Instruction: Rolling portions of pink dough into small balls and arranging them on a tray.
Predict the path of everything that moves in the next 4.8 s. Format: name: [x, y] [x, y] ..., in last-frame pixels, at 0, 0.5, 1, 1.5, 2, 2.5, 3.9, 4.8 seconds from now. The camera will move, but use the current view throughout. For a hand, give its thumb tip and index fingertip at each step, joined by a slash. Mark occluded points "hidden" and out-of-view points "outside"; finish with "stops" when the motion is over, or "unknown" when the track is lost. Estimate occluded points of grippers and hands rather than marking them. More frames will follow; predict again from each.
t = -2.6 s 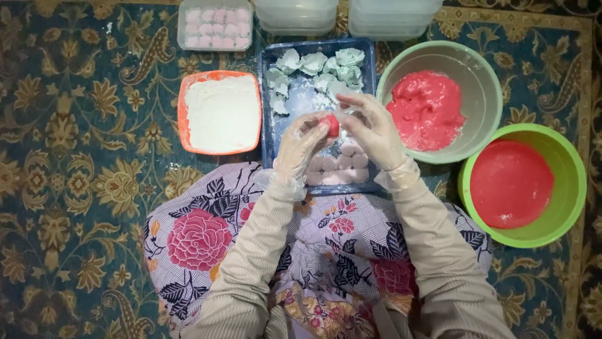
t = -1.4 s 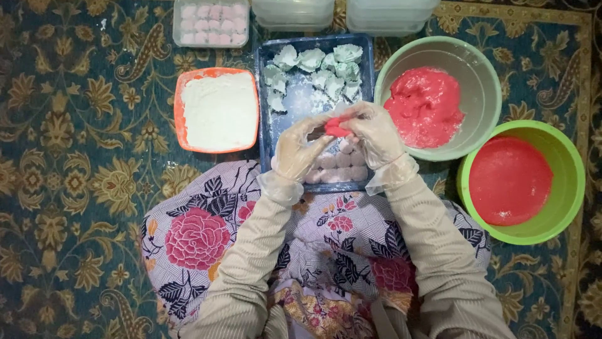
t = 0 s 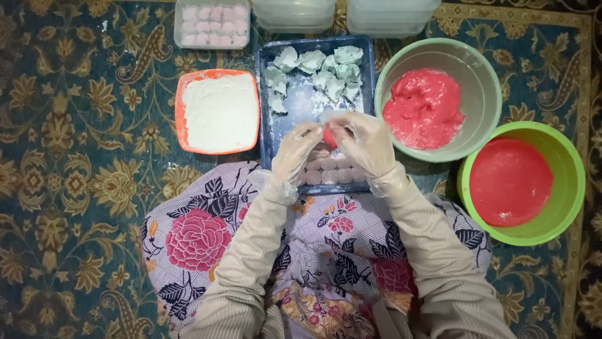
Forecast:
small pink dough ball: [329, 137] [326, 135] [329, 133] [332, 127] [337, 127] [336, 123] [306, 129] hidden
left hand: [329, 128]/[327, 126] [327, 124]/[318, 122] [316, 122]/[316, 123] [330, 128]/[326, 119] [337, 135]/[328, 118] [349, 142]/[326, 105] [287, 109]/[302, 89] [308, 131]/[335, 106]
right hand: [329, 126]/[327, 125] [329, 129]/[330, 121] [330, 124]/[333, 127] [323, 131]/[338, 100] [341, 121]/[341, 112] [345, 115]/[341, 115] [305, 149]/[301, 132] [323, 155]/[320, 115]

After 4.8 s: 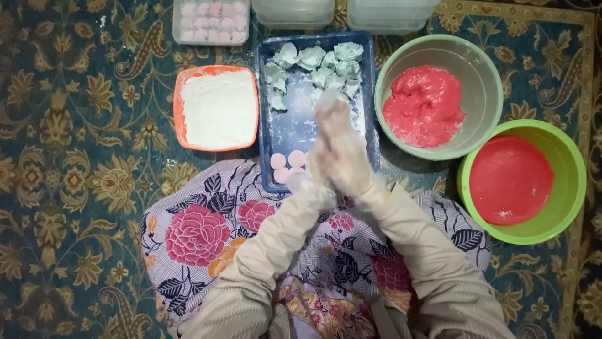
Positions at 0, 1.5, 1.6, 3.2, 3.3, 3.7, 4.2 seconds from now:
left hand: [307, 129]/[334, 104] [299, 110]/[337, 73] [314, 127]/[348, 91] [327, 136]/[335, 105] [328, 132]/[341, 103] [299, 87]/[304, 51] [367, 142]/[357, 100]
right hand: [321, 153]/[318, 113] [337, 109]/[336, 88] [335, 131]/[345, 88] [361, 107]/[353, 87] [355, 121]/[348, 85] [313, 151]/[314, 117] [364, 98]/[352, 68]

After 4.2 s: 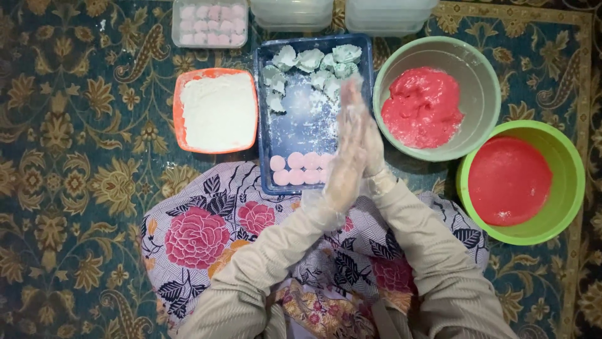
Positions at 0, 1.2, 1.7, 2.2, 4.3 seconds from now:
left hand: [366, 143]/[356, 102] [366, 107]/[361, 65] [403, 167]/[401, 113] [358, 108]/[356, 76] [381, 142]/[387, 105]
right hand: [363, 100]/[351, 71] [369, 105]/[348, 91] [387, 98]/[361, 78] [380, 101]/[352, 78] [392, 99]/[371, 73]

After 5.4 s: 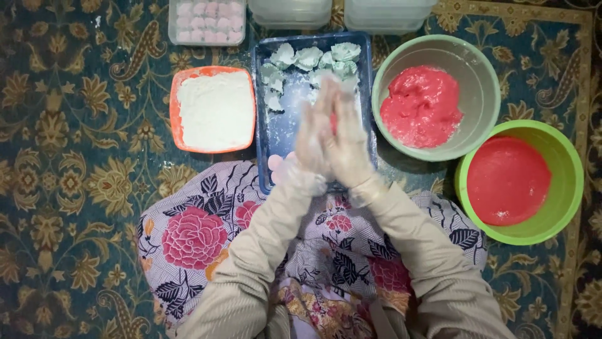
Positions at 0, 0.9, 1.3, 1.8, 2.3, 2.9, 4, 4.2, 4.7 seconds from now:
small pink dough ball: [333, 123] [321, 129] [313, 145] [222, 131] [219, 113] hidden hidden [242, 109] hidden
left hand: [308, 108]/[334, 78] [296, 111]/[317, 89] [311, 129]/[322, 124] [190, 117]/[209, 105] [219, 116]/[197, 102] [233, 103]/[220, 86] [241, 99]/[240, 101] [242, 107]/[243, 107] [245, 119]/[243, 113]
right hand: [318, 128]/[337, 93] [308, 130]/[317, 90] [323, 125]/[326, 89] [366, 110]/[376, 98] stops

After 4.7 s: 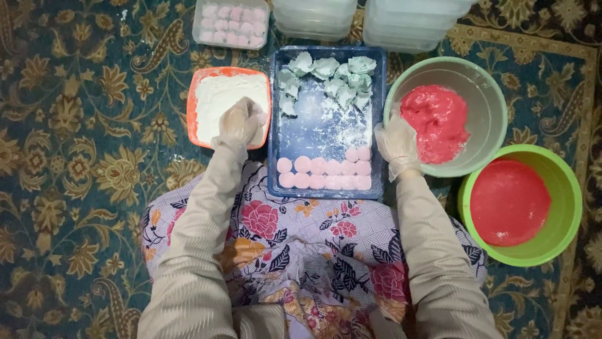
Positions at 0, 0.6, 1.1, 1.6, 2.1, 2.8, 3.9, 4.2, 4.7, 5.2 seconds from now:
small pink dough ball: hidden hidden hidden hidden [241, 113] [261, 90] hidden hidden hidden hidden
left hand: [259, 120]/[258, 114] [261, 125]/[257, 116] [241, 96]/[245, 95] [252, 97]/[247, 95] [247, 95]/[251, 100] [261, 68]/[272, 57] [337, 108]/[356, 110] [335, 112]/[356, 108] [323, 101]/[346, 88] [341, 120]/[361, 116]
right hand: [380, 125]/[386, 114] [380, 124]/[384, 118] [381, 123]/[386, 116] [381, 123]/[389, 112] [375, 123]/[383, 124] [384, 120]/[384, 122] [349, 121]/[356, 101] [299, 145]/[310, 116] [328, 121]/[336, 99] [339, 114]/[345, 87]

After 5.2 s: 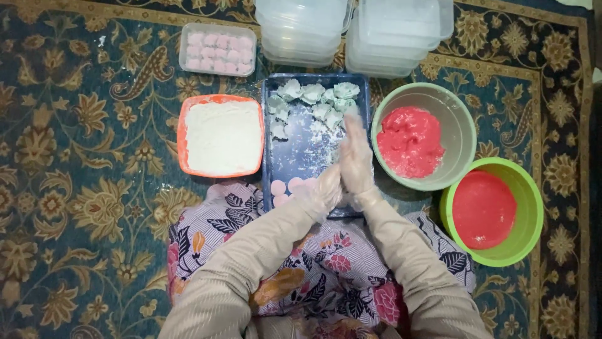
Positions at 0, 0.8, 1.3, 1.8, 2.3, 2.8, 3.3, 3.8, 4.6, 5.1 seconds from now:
left hand: [333, 145]/[350, 140] [333, 137]/[349, 125] [306, 130]/[321, 117] [318, 133]/[329, 121] [347, 149]/[358, 138] [326, 139]/[341, 126] [306, 132]/[326, 118] [321, 144]/[346, 130] [338, 138]/[347, 121] [377, 175]/[377, 143]
right hand: [337, 144]/[340, 118] [342, 143]/[347, 117] [302, 178]/[309, 146] [318, 160]/[324, 131] [352, 139]/[354, 108] [310, 161]/[315, 134] [306, 159]/[313, 131] [342, 138]/[351, 113] [335, 146]/[339, 127] [379, 125]/[358, 113]

